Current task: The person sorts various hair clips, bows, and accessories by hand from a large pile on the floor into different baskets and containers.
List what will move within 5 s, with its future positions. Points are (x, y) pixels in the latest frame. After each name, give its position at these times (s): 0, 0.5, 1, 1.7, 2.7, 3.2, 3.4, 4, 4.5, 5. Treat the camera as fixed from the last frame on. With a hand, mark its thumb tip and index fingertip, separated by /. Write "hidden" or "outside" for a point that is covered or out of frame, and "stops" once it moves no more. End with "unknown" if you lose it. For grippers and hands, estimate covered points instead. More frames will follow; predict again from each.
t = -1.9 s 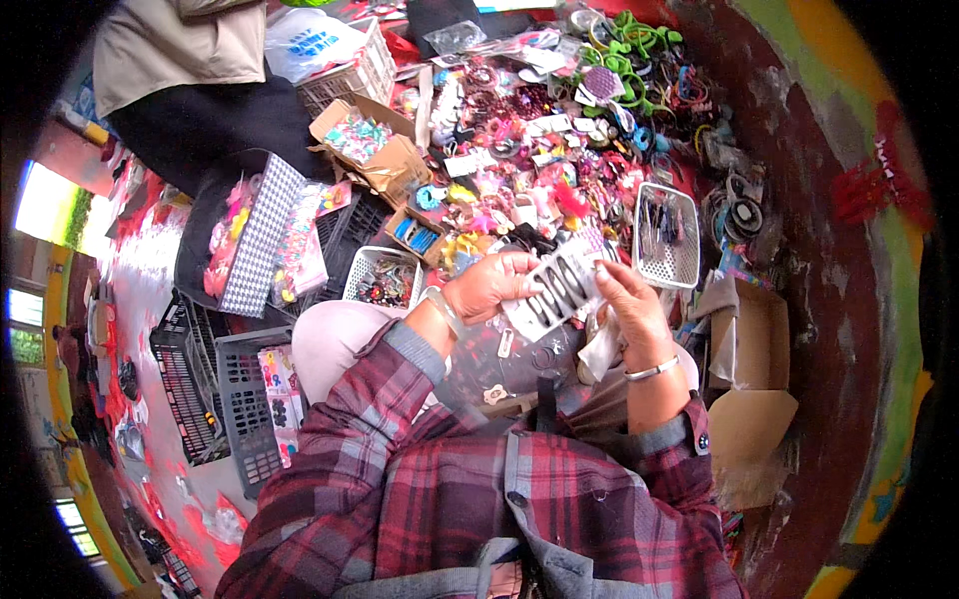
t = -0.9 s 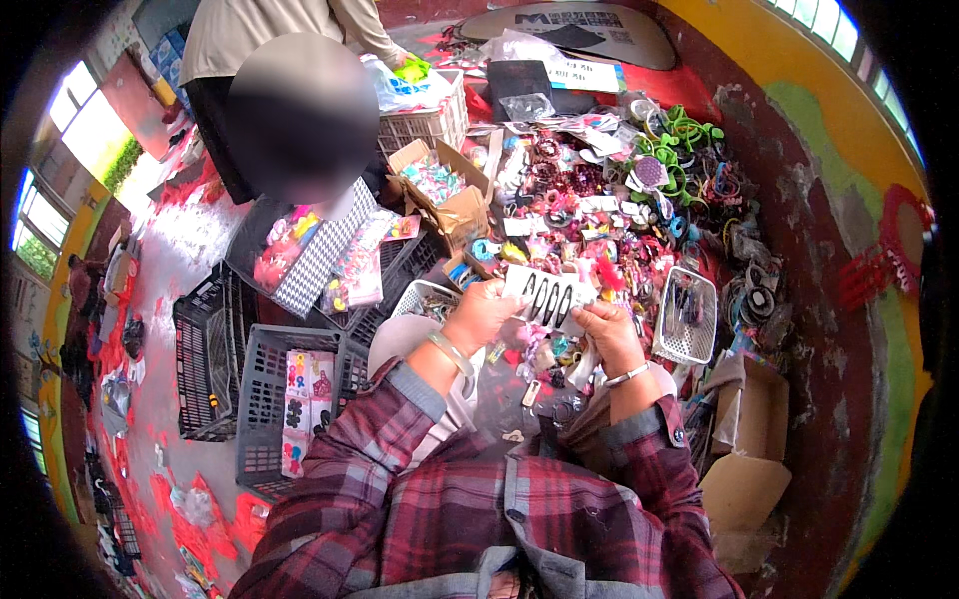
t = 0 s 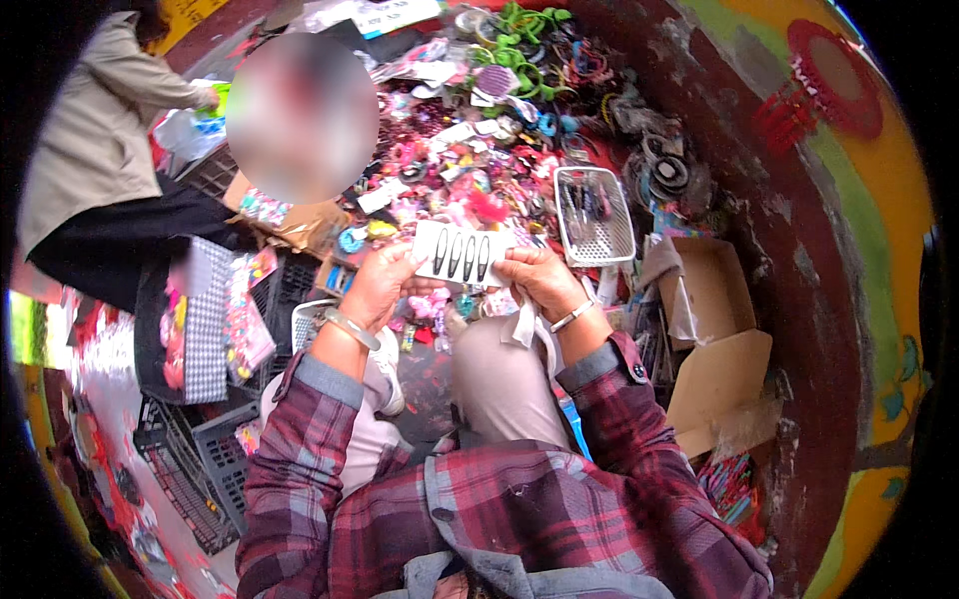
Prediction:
white card of black snap clips: (462, 255) (589, 295) (585, 280) stops
white perforated basket of packaged combs: (593, 216) (593, 216) (593, 216) (598, 221) (448, 213) (445, 219) (442, 218) (442, 216) (448, 210) (439, 191)
white wiping cloth: (530, 322) (594, 343) (604, 323) (585, 294) (493, 296) (492, 302) (491, 301) (492, 298) (495, 294) (484, 266)
left hand: (422, 253)/(436, 250) (432, 283)/(440, 287) (440, 297)/(446, 300) (449, 305)/(454, 309) (437, 259)/(445, 262) (438, 264)/(442, 262) (438, 264)/(441, 261) (437, 265)/(441, 262) (435, 260)/(434, 260) (429, 253)/(425, 247)
right hand: (498, 264)/(496, 273) (603, 312)/(598, 313) (610, 285)/(613, 294) (595, 274)/(591, 275) (492, 262)/(491, 270) (488, 267)/(484, 267) (487, 267)/(483, 267) (487, 266)/(481, 264) (491, 261)/(487, 259) (481, 238)/(478, 240)

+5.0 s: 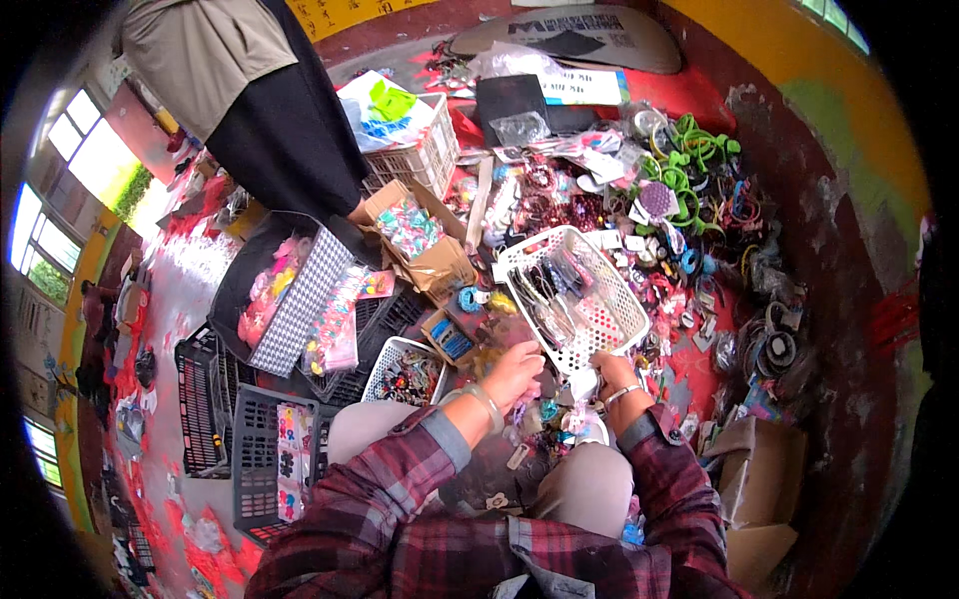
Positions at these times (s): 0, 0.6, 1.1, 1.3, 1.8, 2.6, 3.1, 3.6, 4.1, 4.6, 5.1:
white perforated basket of packaged combs: (572, 298) (590, 287) (693, 374) (709, 390) (699, 385) (701, 370) stops
white wiping cloth: (583, 383) (587, 382) (657, 440) (665, 444) (653, 439) (672, 435) (614, 449) (579, 388) (610, 389) (625, 404) (626, 392)
lilac dotted scrunchie with tag: (617, 369) (617, 369) (617, 369) (617, 369) (617, 369) (617, 369) (617, 369) (590, 358) (567, 361) stops
left hand: (543, 359)/(541, 349) (526, 347)/(536, 354) (492, 344)/(494, 369) (500, 353)/(504, 374) (507, 360)/(514, 377) (491, 370)/(502, 381) (471, 377)/(479, 389) (473, 383)/(480, 394) (471, 381)/(477, 394) (476, 380)/(482, 388) (477, 377)/(483, 388)
right hand: (591, 357)/(588, 358) (599, 351)/(594, 351) (675, 425)/(671, 422) (686, 434)/(680, 433) (672, 431)/(666, 428) (688, 422)/(684, 422) (642, 420)/(646, 422) (591, 368)/(604, 362) (627, 371)/(634, 367) (644, 380)/(645, 390) (633, 384)/(636, 386)

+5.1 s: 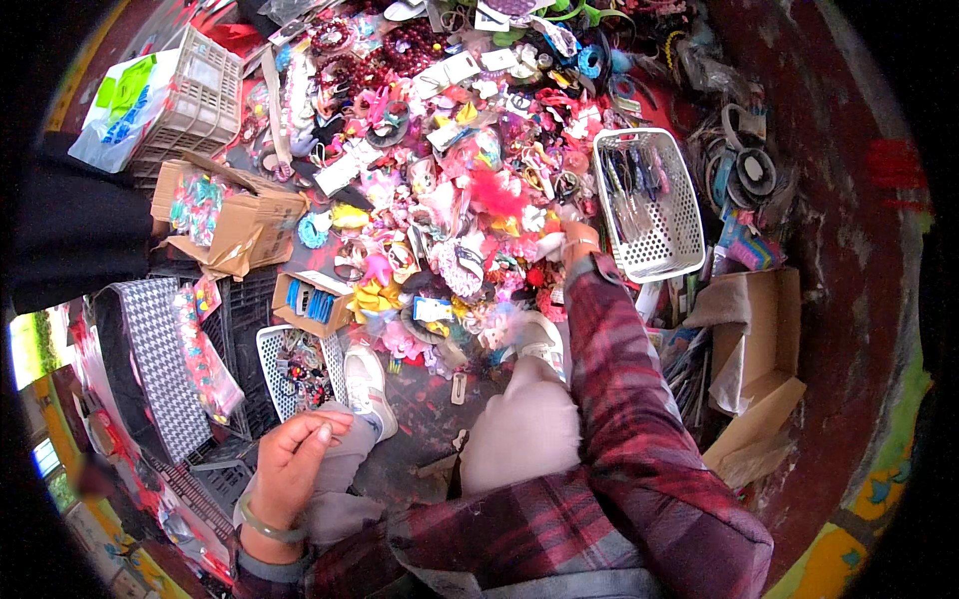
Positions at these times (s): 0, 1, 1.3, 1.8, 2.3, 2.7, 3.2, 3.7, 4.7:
white wiping cloth: (553, 244) (514, 367) (576, 317) (606, 342) (643, 255) (629, 250) (630, 269) (573, 298) (483, 209)
hair comb in clear packet: hidden (483, 276) (493, 283) (553, 286) (657, 216) (626, 220) hidden hidden hidden
hair comb in clear packet: hidden (480, 288) (487, 291) (491, 304) (437, 338) (429, 338) (458, 350) (454, 264) (508, 276)
left hand: (322, 431)/(340, 434) (460, 312)/(468, 302) (465, 301)/(466, 293) (491, 322)/(497, 304) (439, 372)/(443, 357) (434, 370)/(438, 356) (452, 348)/(453, 329) (433, 236)/(460, 209) (499, 258)/(515, 219)
right hand: (558, 231)/(562, 232) (523, 284)/(505, 266) (553, 266)/(546, 228) (596, 291)/(585, 280) (665, 228)/(665, 232) (645, 226)/(644, 229) (647, 232)/(647, 224) (596, 253)/(586, 215) (491, 167)/(477, 184)

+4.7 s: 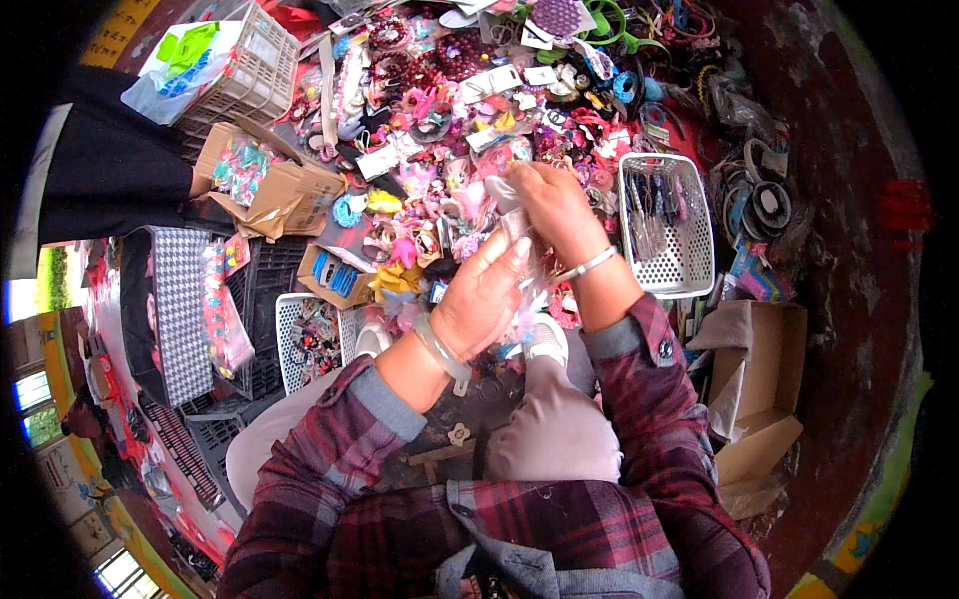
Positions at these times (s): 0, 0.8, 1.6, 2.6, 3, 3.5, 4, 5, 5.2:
white wiping cloth: (509, 202) (527, 207) (454, 194) (550, 264) (618, 287) (662, 275) (637, 273) (589, 351) (564, 323)
hair comb in clear packet: (523, 262) (518, 269) (459, 234) (486, 243) (612, 231) (667, 243) (647, 229) hidden hidden
left hand: (515, 239)/(535, 211) (493, 247)/(516, 231) (436, 209)/(472, 191) (485, 251)/(492, 211) (519, 274)/(527, 252) (490, 300)/(504, 299) (481, 299)/(493, 300) (470, 314)/(482, 316) (471, 317)/(482, 319)
right hand: (520, 165)/(507, 180) (541, 180)/(527, 185) (460, 237)/(459, 193) (560, 237)/(544, 235) (632, 251)/(627, 253) (678, 247)/(677, 251) (662, 231)/(662, 238) (586, 315)/(597, 296) (562, 297)/(581, 288)

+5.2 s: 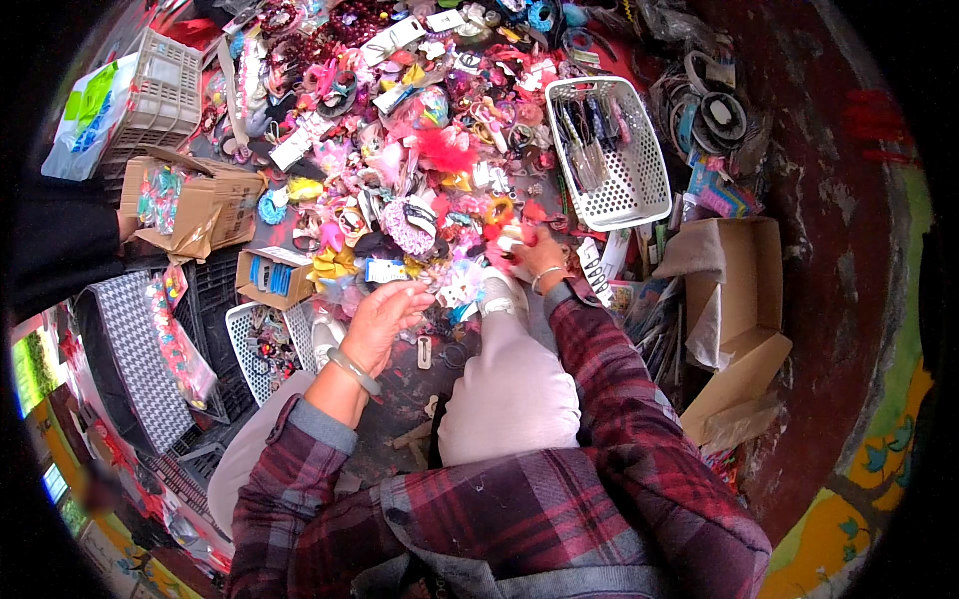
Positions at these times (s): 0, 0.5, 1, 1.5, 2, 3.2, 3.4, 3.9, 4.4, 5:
white wiping cloth: (520, 271) (494, 336) (509, 312) (524, 291) hidden (573, 317) (560, 308) (546, 303) (544, 293) (574, 345)
coral scrunchie with tag: (511, 246) (480, 284) stops
small packet of red accessories: hidden hidden hidden hidden hidden (568, 283) (556, 282) (546, 270) hidden hidden
right hand: (513, 245)/(532, 232) (502, 321)/(480, 311) (475, 235)/(487, 232) (521, 248)/(522, 237) (596, 271)/(607, 263) (576, 294)/(595, 291) (563, 287)/(575, 285) (548, 279)/(569, 272) (545, 265)/(545, 252) (582, 314)/(584, 309)

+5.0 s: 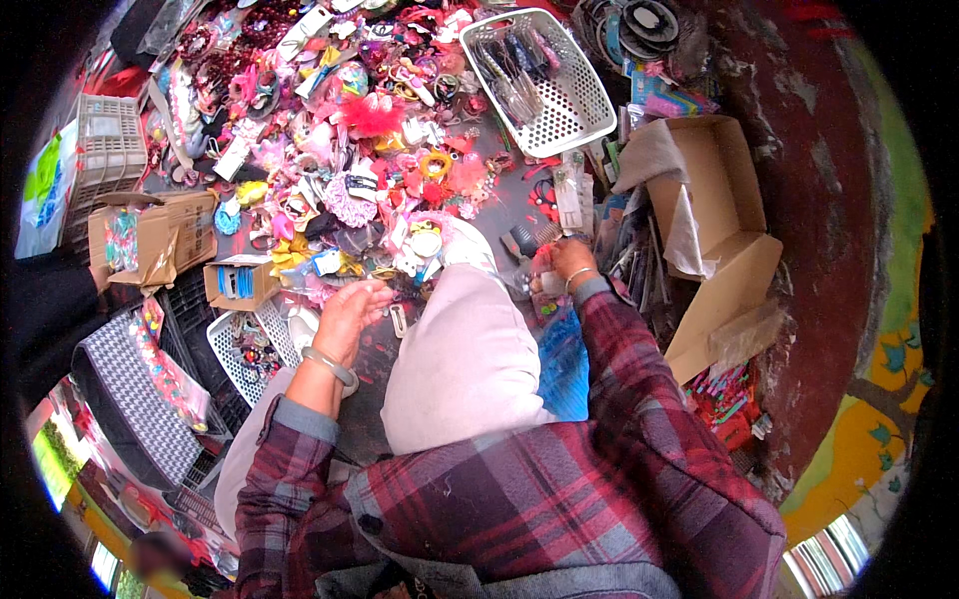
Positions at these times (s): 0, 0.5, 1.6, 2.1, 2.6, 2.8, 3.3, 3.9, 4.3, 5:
white wiping cloth: (551, 283) hidden (517, 225) (449, 253) (493, 257) (500, 259) (519, 174) (425, 203) (433, 190) (363, 154)
brown hair comb with grey card: (527, 238) (531, 231) (509, 196) (418, 215) (440, 234) (436, 212) (424, 179) (409, 217) (382, 220) (383, 209)
left hand: (368, 287)/(381, 284) (362, 285)/(375, 281) (372, 271)/(385, 268) (400, 225)/(400, 205) (426, 238)/(431, 214) (427, 203)/(443, 191) (430, 184)/(440, 163) (426, 221)/(436, 197) (388, 219)/(402, 190) (381, 192)/(394, 167)
right hand: (552, 250)/(553, 245) (548, 234)/(546, 230) (512, 195)/(514, 196) (437, 212)/(429, 196) (457, 231)/(451, 218) (458, 218)/(460, 205) (552, 121)/(525, 131) (381, 151)/(393, 163) (476, 95)/(453, 125) (394, 182)/(372, 152)

